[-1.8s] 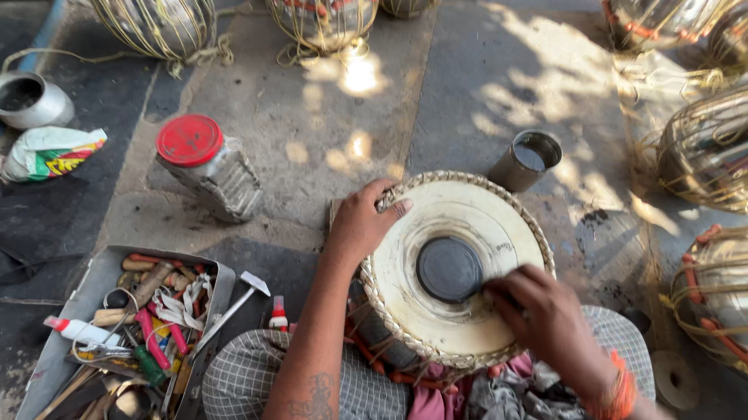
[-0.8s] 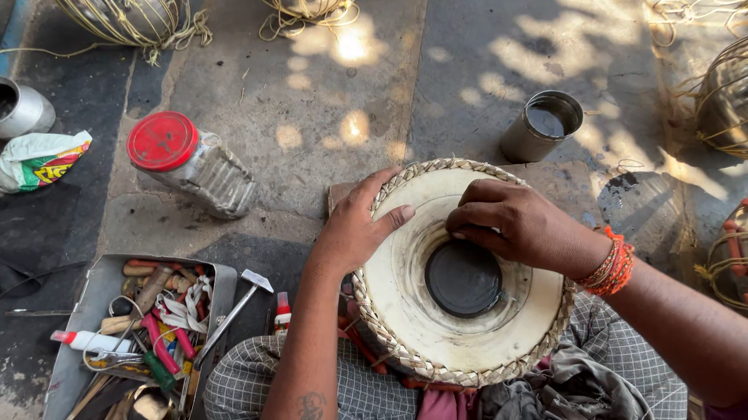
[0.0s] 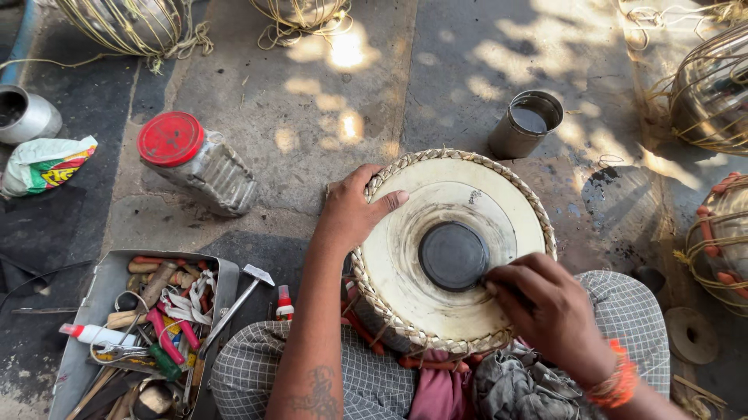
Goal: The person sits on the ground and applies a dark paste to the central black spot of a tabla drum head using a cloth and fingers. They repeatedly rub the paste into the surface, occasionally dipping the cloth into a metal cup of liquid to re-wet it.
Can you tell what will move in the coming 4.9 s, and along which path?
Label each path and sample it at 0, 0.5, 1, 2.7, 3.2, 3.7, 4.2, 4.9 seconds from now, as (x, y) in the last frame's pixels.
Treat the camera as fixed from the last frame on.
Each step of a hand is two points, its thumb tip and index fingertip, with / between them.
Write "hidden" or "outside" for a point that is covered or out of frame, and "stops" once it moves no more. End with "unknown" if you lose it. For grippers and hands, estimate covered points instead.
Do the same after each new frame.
small dark rubbing stone: (503, 291) (520, 224) hidden (523, 234) (495, 199) hidden hidden hidden
left hand: (408, 195)/(382, 172) (408, 195)/(391, 157) (406, 203)/(389, 162) unknown
right hand: (494, 286)/(495, 273) (502, 228)/(498, 213) (451, 227)/(439, 216) (504, 231)/(505, 220) (479, 205)/(473, 194) (463, 228)/(453, 215) (505, 258)/(497, 240) (467, 227)/(456, 215)

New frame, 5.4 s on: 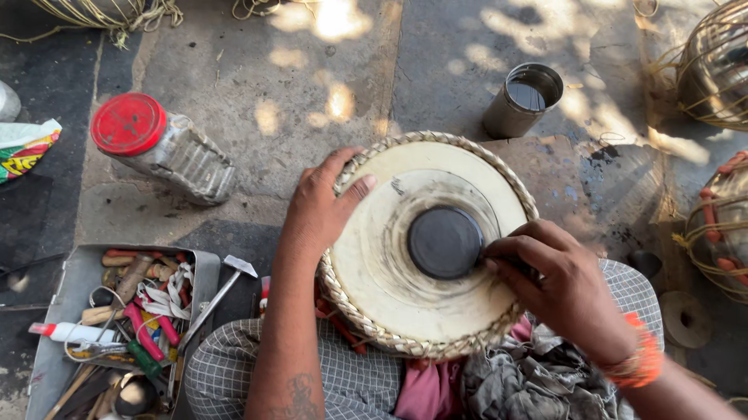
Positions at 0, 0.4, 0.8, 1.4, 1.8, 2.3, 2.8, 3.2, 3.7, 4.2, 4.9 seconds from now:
small dark rubbing stone: (510, 264) (507, 199) (511, 204) (517, 211) (512, 205) (505, 198) (499, 190) (495, 188) (491, 186) stops
left hand: (373, 182)/(355, 154) (380, 177)/(372, 144) (370, 168)/(373, 147) (368, 162)/(352, 142) (374, 168)/(378, 145) (368, 157)/(370, 144) (384, 171)/(381, 144) (385, 172)/(386, 148) (371, 162)/(365, 154) (384, 172)/(384, 143) (378, 169)/(376, 148)
right hand: (493, 267)/(491, 253) (485, 204)/(485, 189) (473, 212)/(466, 196) (492, 211)/(494, 199) (452, 200)/(443, 185) (488, 251)/(490, 239) (472, 196)/(471, 181) (444, 199)/(433, 186) (475, 271)/(477, 255) (463, 191)/(461, 179) (475, 232)/(477, 219)

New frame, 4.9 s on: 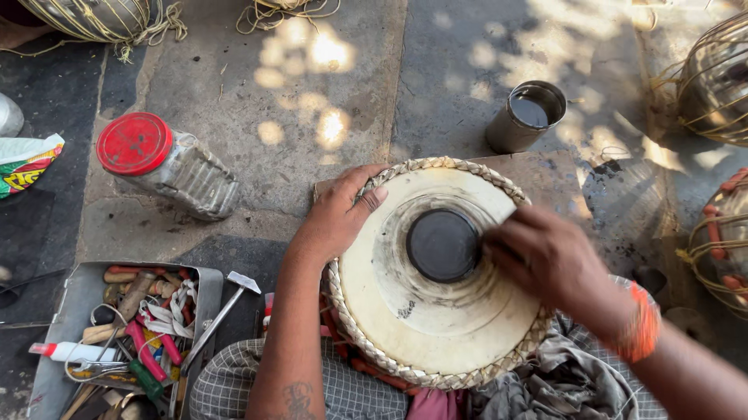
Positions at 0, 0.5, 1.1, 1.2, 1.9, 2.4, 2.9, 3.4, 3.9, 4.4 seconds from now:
small dark rubbing stone: (496, 204) (499, 206) (491, 203) (490, 202) (480, 198) (494, 237) (507, 276) (462, 204) (479, 230) (515, 238)
left hand: (384, 187)/(381, 165) (399, 192)/(396, 157) (399, 197)/(394, 166) (398, 196)/(391, 168) (400, 195)/(394, 160) (399, 197)/(396, 163) (390, 187)/(376, 167) (396, 191)/(391, 160) (396, 188)/(392, 157) (384, 186)/(366, 166)
right hand: (482, 250)/(483, 237) (477, 215)/(474, 197) (466, 222)/(458, 205) (480, 229)/(473, 213) (460, 211)/(459, 196) (447, 220)/(436, 206) (492, 272)/(492, 259) (443, 215)/(439, 205) (463, 236)/(456, 219) (490, 239)/(492, 225)

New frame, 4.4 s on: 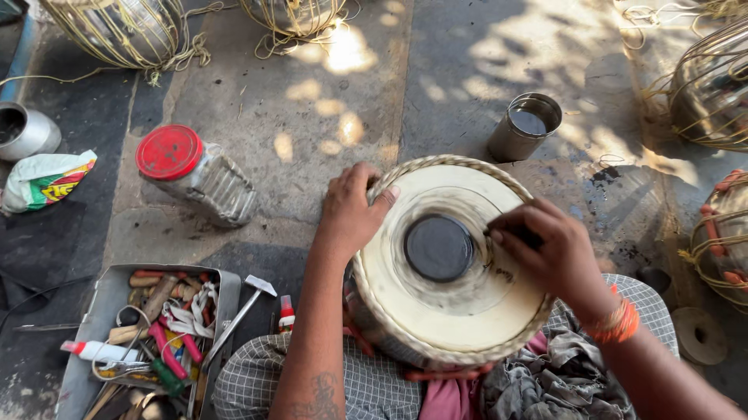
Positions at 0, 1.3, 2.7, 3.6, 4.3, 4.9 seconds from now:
small dark rubbing stone: (519, 234) (518, 262) (513, 221) (521, 287) (501, 217) (514, 249)
left hand: (394, 192)/(377, 174) (397, 194)/(382, 170) (395, 190)/(393, 169) (393, 186)/(388, 174) (394, 187)/(392, 167) (395, 187)/(395, 172)
right hand: (496, 236)/(497, 224) (498, 260)/(497, 249) (489, 227)/(488, 213) (500, 288)/(499, 274) (479, 226)/(476, 213) (500, 252)/(494, 239)

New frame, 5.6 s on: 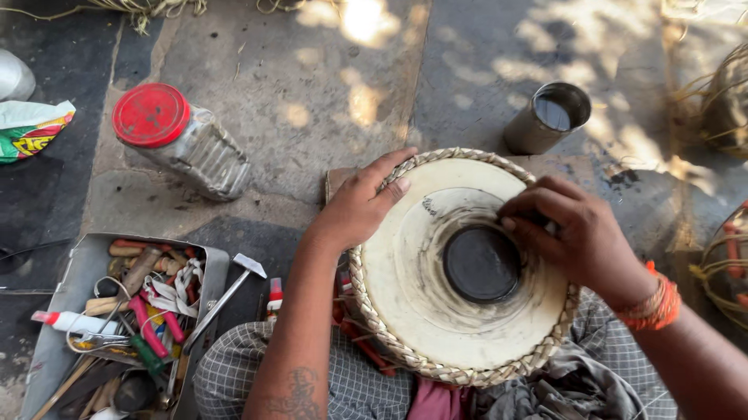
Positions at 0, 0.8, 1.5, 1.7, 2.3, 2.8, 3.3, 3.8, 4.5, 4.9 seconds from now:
tabla drum with cream head and black spot: (463, 267) (462, 267) (459, 266) (461, 268) (463, 271) (458, 248) (455, 233) (457, 272) (457, 273) (449, 265)
small dark rubbing stone: (529, 218) (539, 234) (548, 247) (551, 226) (535, 251) (524, 268) (537, 228) (537, 211) (536, 254) (535, 279)
left hand: (410, 180)/(411, 150) (404, 180)/(412, 154) (401, 174)/(379, 146) (408, 175)/(411, 148) (403, 182)/(409, 158) (395, 167)/(389, 155) (405, 166)/(392, 136) (406, 186)/(406, 158) (402, 179)/(409, 157) (395, 170)/(387, 156)
right hand: (508, 227)/(507, 212) (509, 245)/(501, 225) (523, 246)/(526, 230) (524, 225)/(526, 212) (502, 235)/(493, 216) (508, 266)/(514, 255) (518, 224)/(516, 214) (512, 217)/(507, 203) (501, 232)/(495, 213) (510, 275)/(516, 260)

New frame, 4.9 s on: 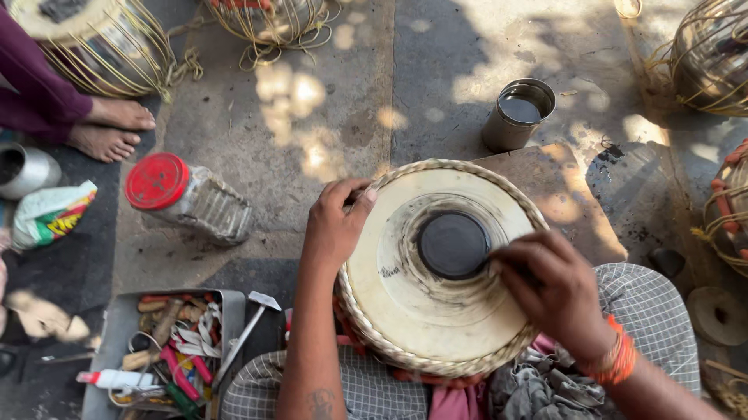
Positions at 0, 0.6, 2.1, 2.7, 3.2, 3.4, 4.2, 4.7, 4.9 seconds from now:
tabla drum with cream head and black spot: (442, 270) (452, 276) (425, 200) (434, 236) (450, 268) (449, 254) (431, 170) (422, 243) (409, 297)
small dark rubbing stone: (518, 268) hidden (499, 211) (496, 201) (452, 196) (460, 183) (493, 128) (517, 89) hidden
left hand: (374, 191)/(367, 179) (386, 198)/(391, 175) (376, 179)/(373, 151) (362, 190)/(348, 173) (388, 199)/(387, 169) (387, 196)/(389, 168) (406, 135)/(402, 109) (359, 197)/(355, 177) (351, 202)/(349, 179)
right hand: (494, 268)/(497, 253) (459, 214)/(452, 201) (477, 210)/(478, 201) (473, 208)/(471, 196) (438, 207)/(434, 198) (446, 210)/(441, 199) (467, 194)/(460, 189) (516, 73)/(501, 90) (296, 221)/(271, 198)

